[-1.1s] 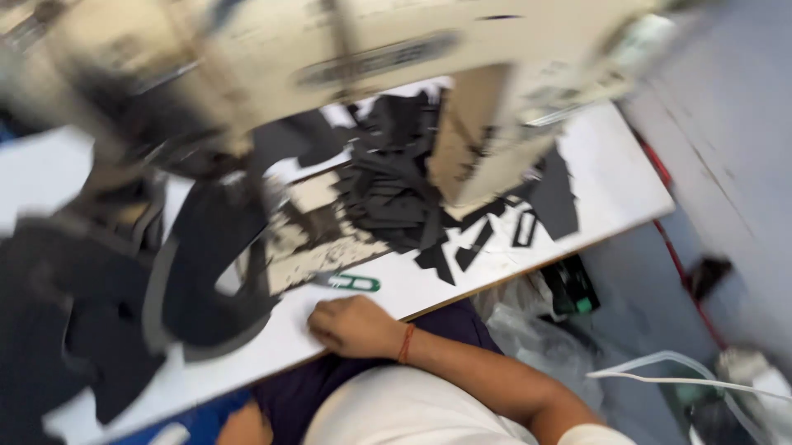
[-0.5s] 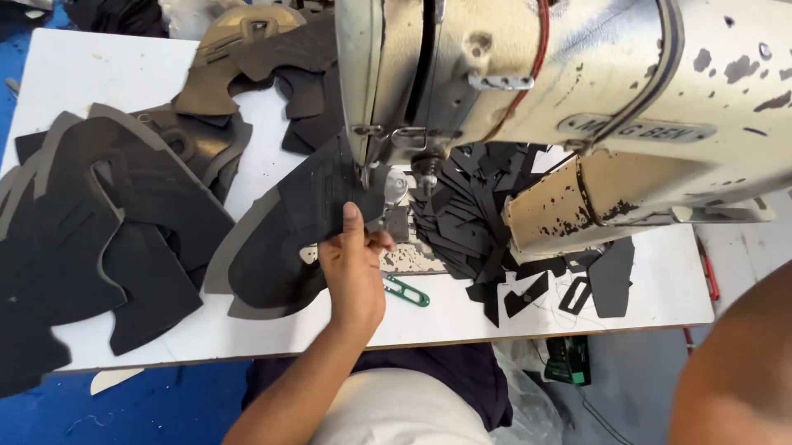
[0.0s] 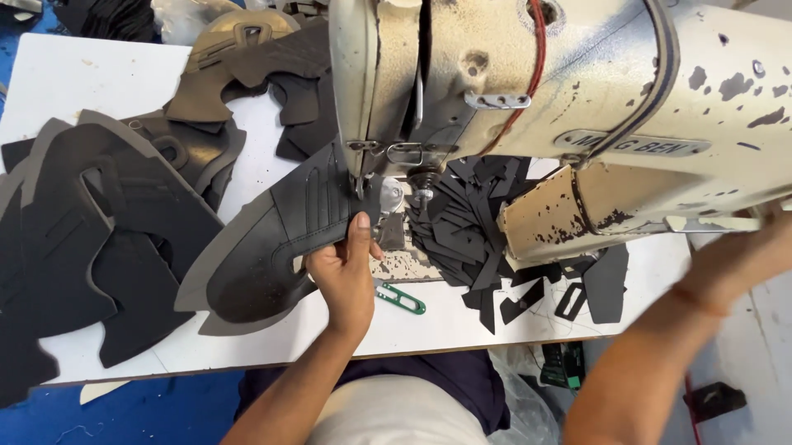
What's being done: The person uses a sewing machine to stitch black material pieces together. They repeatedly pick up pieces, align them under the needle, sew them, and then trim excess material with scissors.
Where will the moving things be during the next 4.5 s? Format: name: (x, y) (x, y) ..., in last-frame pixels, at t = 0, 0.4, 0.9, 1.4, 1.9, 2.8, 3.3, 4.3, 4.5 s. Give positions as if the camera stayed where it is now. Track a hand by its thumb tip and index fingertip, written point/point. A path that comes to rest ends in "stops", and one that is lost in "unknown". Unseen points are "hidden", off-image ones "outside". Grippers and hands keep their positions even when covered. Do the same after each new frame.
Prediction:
black shoe upper with grey edge: (291, 222) (291, 220) (278, 170) (276, 157) (282, 105) (286, 139) stops
black shoe upper with grey edge: (80, 241) (80, 241) (80, 241) (80, 241) (80, 241) (80, 241) (127, 240) (375, 312) (363, 317)
left hand: (364, 220)/(373, 234) (362, 215)/(369, 222) (358, 201)/(358, 218) (352, 186)/(362, 192) (353, 165)/(359, 164) (264, 202)/(256, 190) (236, 195)/(205, 172) (341, 371)/(332, 358) (337, 353)/(333, 343)

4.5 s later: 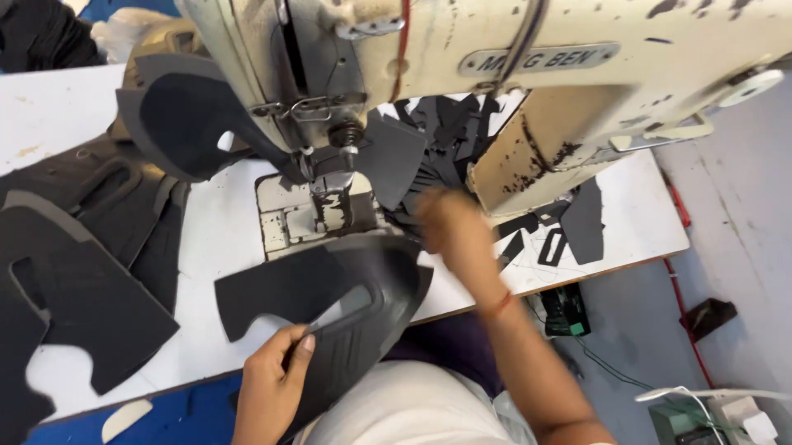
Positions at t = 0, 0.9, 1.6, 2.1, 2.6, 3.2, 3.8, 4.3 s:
black shoe upper with grey edge: (340, 303) (357, 281) (369, 294) (373, 301) (374, 301) (306, 200) (313, 199) (313, 201)
small black fabric strip: hidden (359, 295) (375, 312) (377, 322) (388, 313) (301, 182) stops
left hand: (314, 336)/(310, 329) (345, 317)/(353, 305) (369, 327)/(366, 310) (366, 347)/(369, 331) (389, 330)/(385, 327) (302, 195)/(308, 196) (305, 194)/(307, 187) (306, 192)/(306, 186)
right hand: (420, 231)/(422, 218) (370, 329)/(357, 320) (387, 328)/(390, 309) (391, 337)/(396, 322) (404, 327)/(401, 307) (328, 198)/(312, 175) (327, 191)/(316, 168) (329, 191)/(315, 169)

